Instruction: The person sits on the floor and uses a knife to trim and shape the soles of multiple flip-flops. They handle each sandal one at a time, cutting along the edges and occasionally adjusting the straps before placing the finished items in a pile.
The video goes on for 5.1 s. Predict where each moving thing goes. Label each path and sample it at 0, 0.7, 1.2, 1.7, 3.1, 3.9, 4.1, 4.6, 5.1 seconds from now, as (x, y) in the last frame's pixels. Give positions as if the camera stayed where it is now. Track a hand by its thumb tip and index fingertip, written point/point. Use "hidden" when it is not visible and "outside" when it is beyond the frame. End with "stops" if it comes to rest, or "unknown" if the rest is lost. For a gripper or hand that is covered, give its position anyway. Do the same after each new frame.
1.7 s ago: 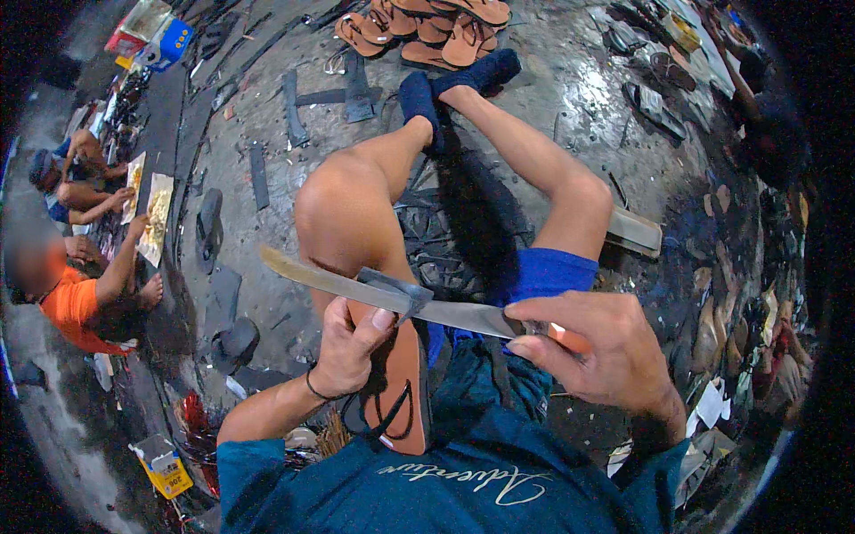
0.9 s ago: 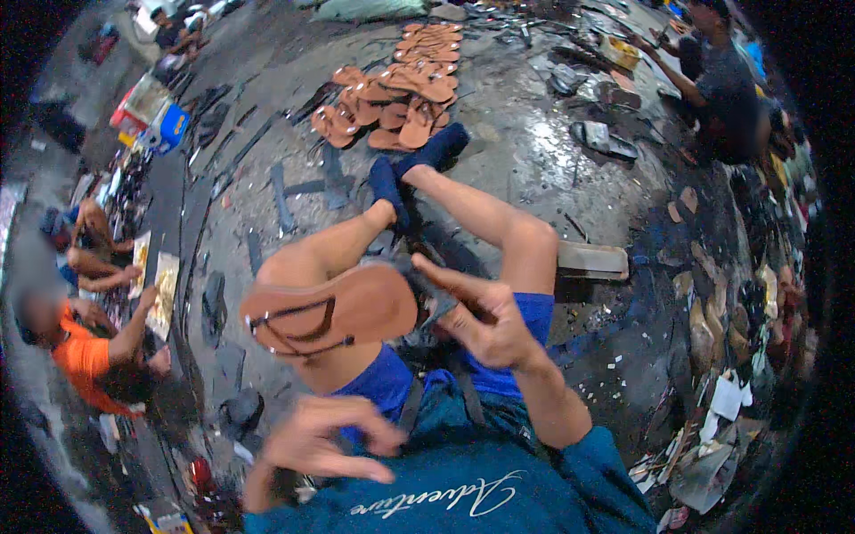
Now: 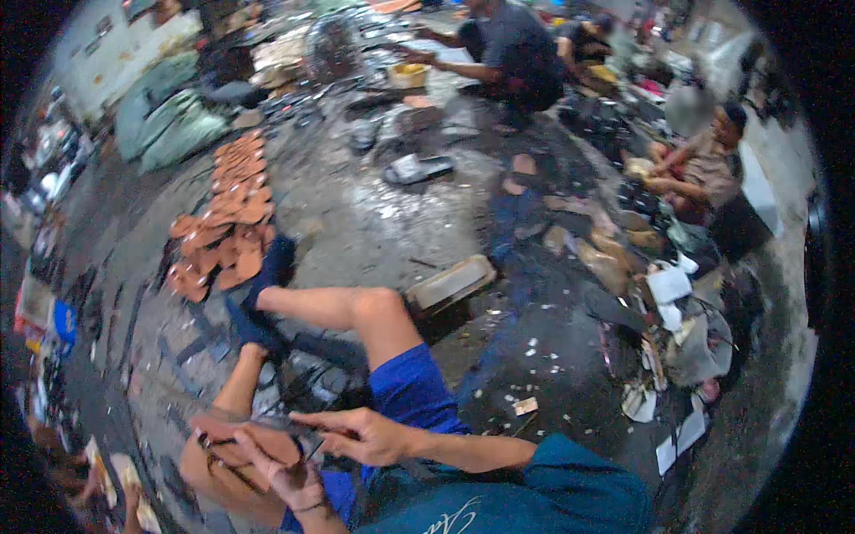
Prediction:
long knife with orange handle: (267, 418) (372, 434) (381, 393) (439, 304) (283, 355) (459, 286) (472, 298) (504, 329) (504, 329)
brown flip-flop with dark straps: (248, 443) (267, 436) (307, 447) (304, 413) (298, 452) (240, 264) stops
left hand: (279, 437)/(255, 420) (250, 440)/(269, 425) (325, 471)/(308, 455) (262, 454)/(225, 443) (277, 451)/(267, 433) (147, 359)/(141, 341) (164, 375)/(155, 356) (201, 418)/(185, 398) (217, 415)/(202, 394)
right hand: (332, 438)/(306, 405) (390, 458)/(387, 437) (354, 419)/(353, 405) (371, 409)/(374, 393) (300, 400)/(299, 385) (484, 302)/(499, 282) (423, 206)/(428, 194) (308, 238)/(317, 240) (261, 188)/(276, 201)

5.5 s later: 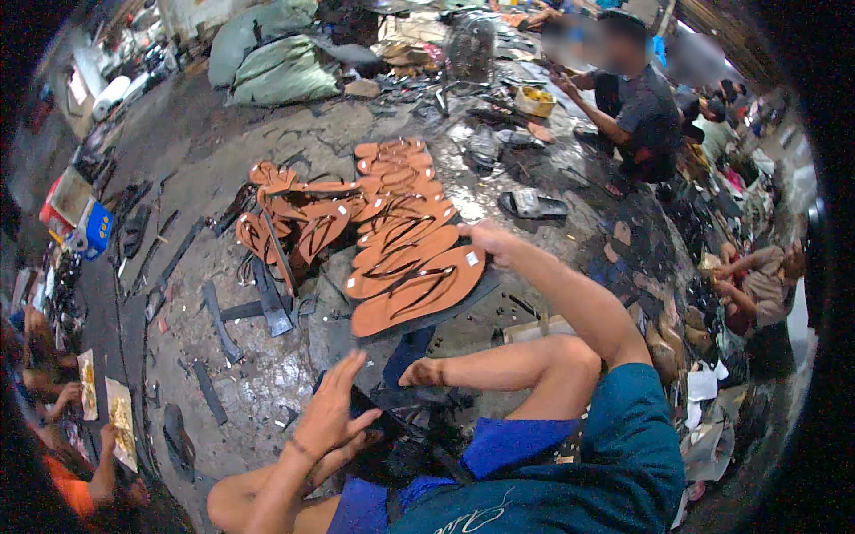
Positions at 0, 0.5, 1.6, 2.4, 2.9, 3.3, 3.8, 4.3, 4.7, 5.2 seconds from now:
long knife with orange handle: (540, 370) (540, 370) (540, 370) (540, 370) (540, 370) (540, 370) (540, 370) (540, 370) (540, 370) (625, 396)
black rubber sheet with a row of flip-flops: (407, 227) (441, 239) (419, 288) (418, 285) (410, 271) (402, 241) (441, 246) (456, 316) (458, 323) (483, 252)
brown flip-flop with dark straps: (417, 294) hidden hidden hidden hidden hidden hidden (365, 366) (366, 366) (395, 268)
brown flip-flop with dark straps: (405, 263) hidden hidden hidden hidden hidden hidden (397, 346) (395, 349) (452, 248)
left hand: (364, 405)/(350, 359) (390, 347)/(391, 326) (387, 326)/(374, 333) (366, 337)/(358, 354) (358, 315)/(354, 337) (329, 285)/(347, 287) (300, 326)/(336, 315) (335, 382)/(358, 364) (373, 389)/(372, 387) (405, 299)/(415, 291)
right hand: (452, 225)/(449, 239) (433, 329)/(441, 288) (457, 377)/(465, 346) (465, 358)/(464, 339) (447, 322)/(450, 309) (423, 217)/(422, 176) (517, 252)/(508, 244) (542, 319)/(539, 300) (558, 417)/(565, 403) (618, 430)/(628, 419)

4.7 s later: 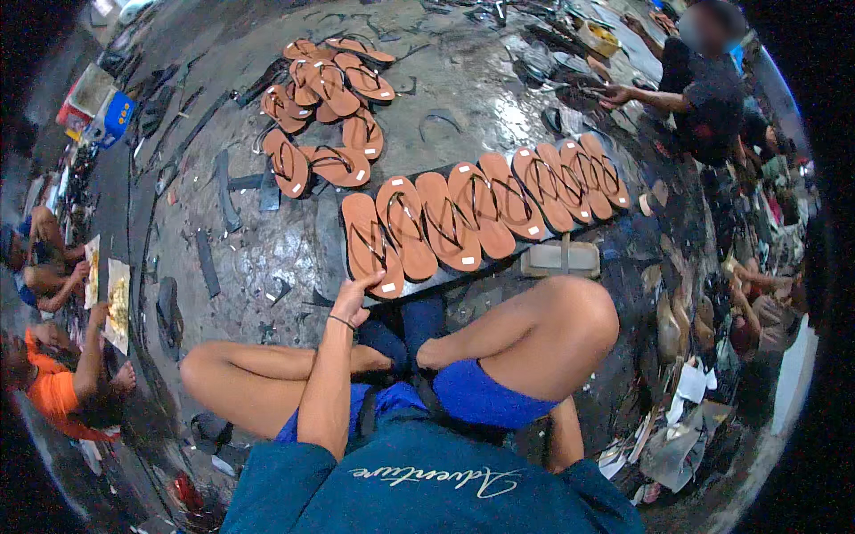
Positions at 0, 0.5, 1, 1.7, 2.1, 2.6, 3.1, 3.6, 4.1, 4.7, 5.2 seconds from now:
long knife with orange handle: (565, 260) (637, 391) (442, 309) (422, 278) (409, 265) (400, 253) (366, 225) (310, 222) (363, 402) (336, 398) (273, 286)
black rubber sheet with a row of flip-flops: (478, 218) (517, 136) (480, 193) (472, 200) (470, 204) (479, 202) (488, 194) stops
brown flip-flop with dark straps: (371, 246) (423, 124) (359, 233) (369, 253) (366, 258) (362, 256) (359, 282) (338, 389) (307, 442) (335, 459) (276, 387)
brown flip-flop with dark straps: (406, 228) (497, 122) (412, 216) (400, 213) (390, 220) (399, 224) (396, 235) stops
left hand: (374, 272)/(374, 270) (428, 160)/(440, 155) (362, 256)/(368, 251) (376, 284)/(384, 274) (372, 288)/(377, 279) (365, 284)/(371, 277) (359, 323)/(358, 310) (300, 344)/(287, 323) (263, 385)/(265, 360) (345, 429)/(338, 403) (345, 515)/(336, 461)
right hand: (555, 353)/(565, 341) (613, 387)/(625, 379) (450, 370)/(459, 350) (428, 306)/(440, 301) (430, 295)/(445, 296) (396, 243)/(411, 250) (357, 235)/(368, 245) (344, 316)/(339, 294) (435, 415)/(431, 397) (412, 417)/(406, 391) (398, 381)/(360, 346)

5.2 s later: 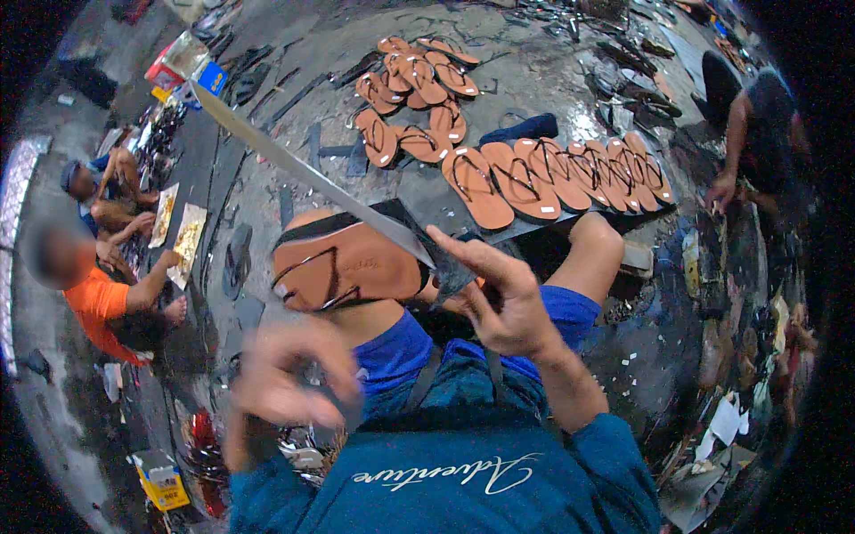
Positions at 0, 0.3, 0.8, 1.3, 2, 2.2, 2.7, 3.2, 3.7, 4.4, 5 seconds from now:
long knife with orange handle: (361, 211) (389, 214) (488, 274) (468, 348) (372, 268) (384, 214) (413, 299) (406, 312) (482, 187) (475, 329) (398, 327)
brown flip-flop with dark straps: (350, 264) (373, 237) (386, 287) (378, 297) (364, 320) (377, 326) (344, 332) (375, 354) (340, 275) (369, 278) (351, 312)
left hand: (370, 400)/(381, 345) (365, 233)/(393, 217) (392, 285)/(412, 276) (383, 298)/(402, 287) (379, 332)/(394, 324) (405, 357)/(402, 340) (297, 251)/(307, 250) (354, 292)/(349, 287) (304, 260)/(313, 240) (398, 302)/(402, 290) (361, 348)/(371, 338)
right hand: (455, 287)/(431, 238) (464, 287)/(472, 240) (495, 298)/(495, 280) (506, 390)/(511, 369) (407, 291)/(405, 275) (397, 244)/(402, 256) (472, 343)/(473, 317) (466, 344)/(468, 319) (497, 219)/(482, 208) (510, 366)/(515, 347) (434, 356)/(435, 338)

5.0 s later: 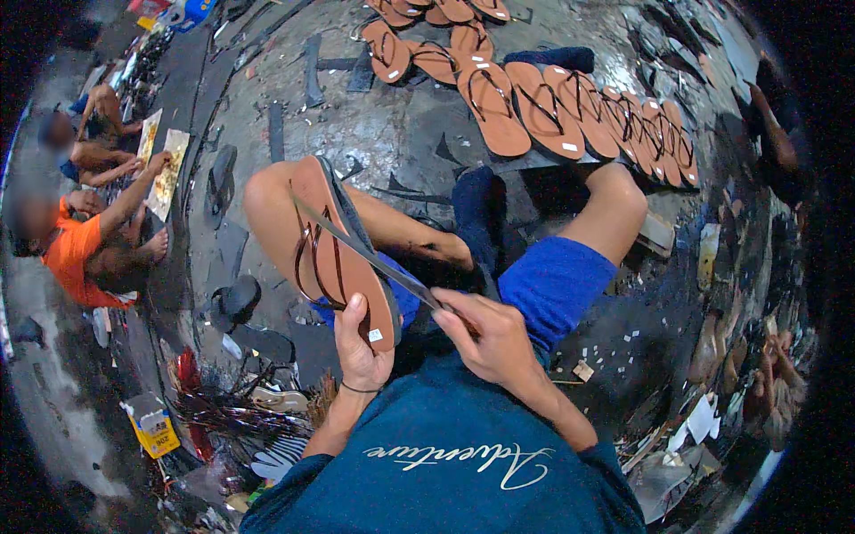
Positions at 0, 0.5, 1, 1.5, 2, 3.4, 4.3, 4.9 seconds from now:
long knife with orange handle: (398, 278) (412, 301) (362, 221) (374, 125) (379, 221) (375, 176) (613, 193) (529, 191)
brown flip-flop with dark straps: (341, 254) (337, 252) (338, 245) (366, 255) (358, 250) (358, 299) outside outside
brown flip-flop with dark straps: (493, 109) (493, 109) (493, 109) (493, 109) (493, 109) (493, 109) (493, 109) (476, 88)
left hand: (351, 300)/(364, 286) (343, 295)/(361, 287) (342, 289)/(355, 276) (381, 308)/(382, 289) (352, 207)/(344, 187) (313, 219)/(330, 199) (464, 95)/(468, 104) (485, 100)/(492, 114)
right hand: (440, 319)/(442, 295) (462, 343)/(463, 319) (407, 257)/(411, 231) (377, 162)/(399, 169) (395, 242)/(426, 236) (437, 250)/(443, 218) (585, 245)/(590, 227) (523, 246)/(529, 242)

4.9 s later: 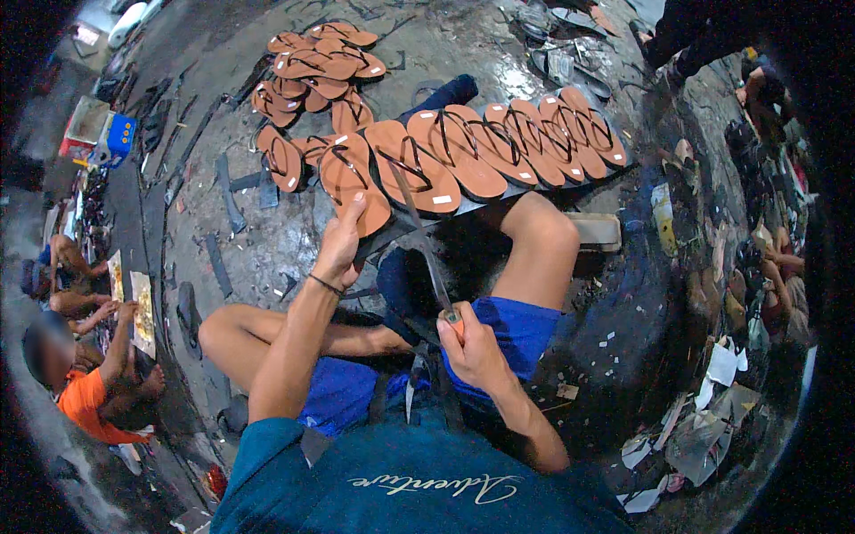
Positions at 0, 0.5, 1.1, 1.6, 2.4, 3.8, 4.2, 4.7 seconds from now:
long knife with orange handle: (433, 267) (424, 254) (421, 246) (369, 119) (399, 306) (333, 248) (284, 271) (336, 386)
black rubber sheet with a row of flip-flops: (474, 158) (482, 175) (497, 167) (497, 148) stops
brown flip-flop with dark straps: (353, 183) (370, 209) (371, 220) (314, 281) (266, 319) (310, 350) (285, 381) (304, 422)
left hand: (361, 195)/(377, 201) (384, 225)/(400, 225) (379, 235)/(399, 231) (337, 328)/(349, 316) (276, 334)/(299, 324) (342, 387)/(343, 372) (225, 332)/(219, 309) (221, 362)/(230, 345)
right hand: (441, 324)/(449, 314) (427, 278)/(441, 279) (412, 228)/(416, 216) (349, 176)/(354, 168) (407, 322)/(405, 288) (326, 268)/(332, 254) (350, 355)/(343, 325) (399, 416)/(394, 392)

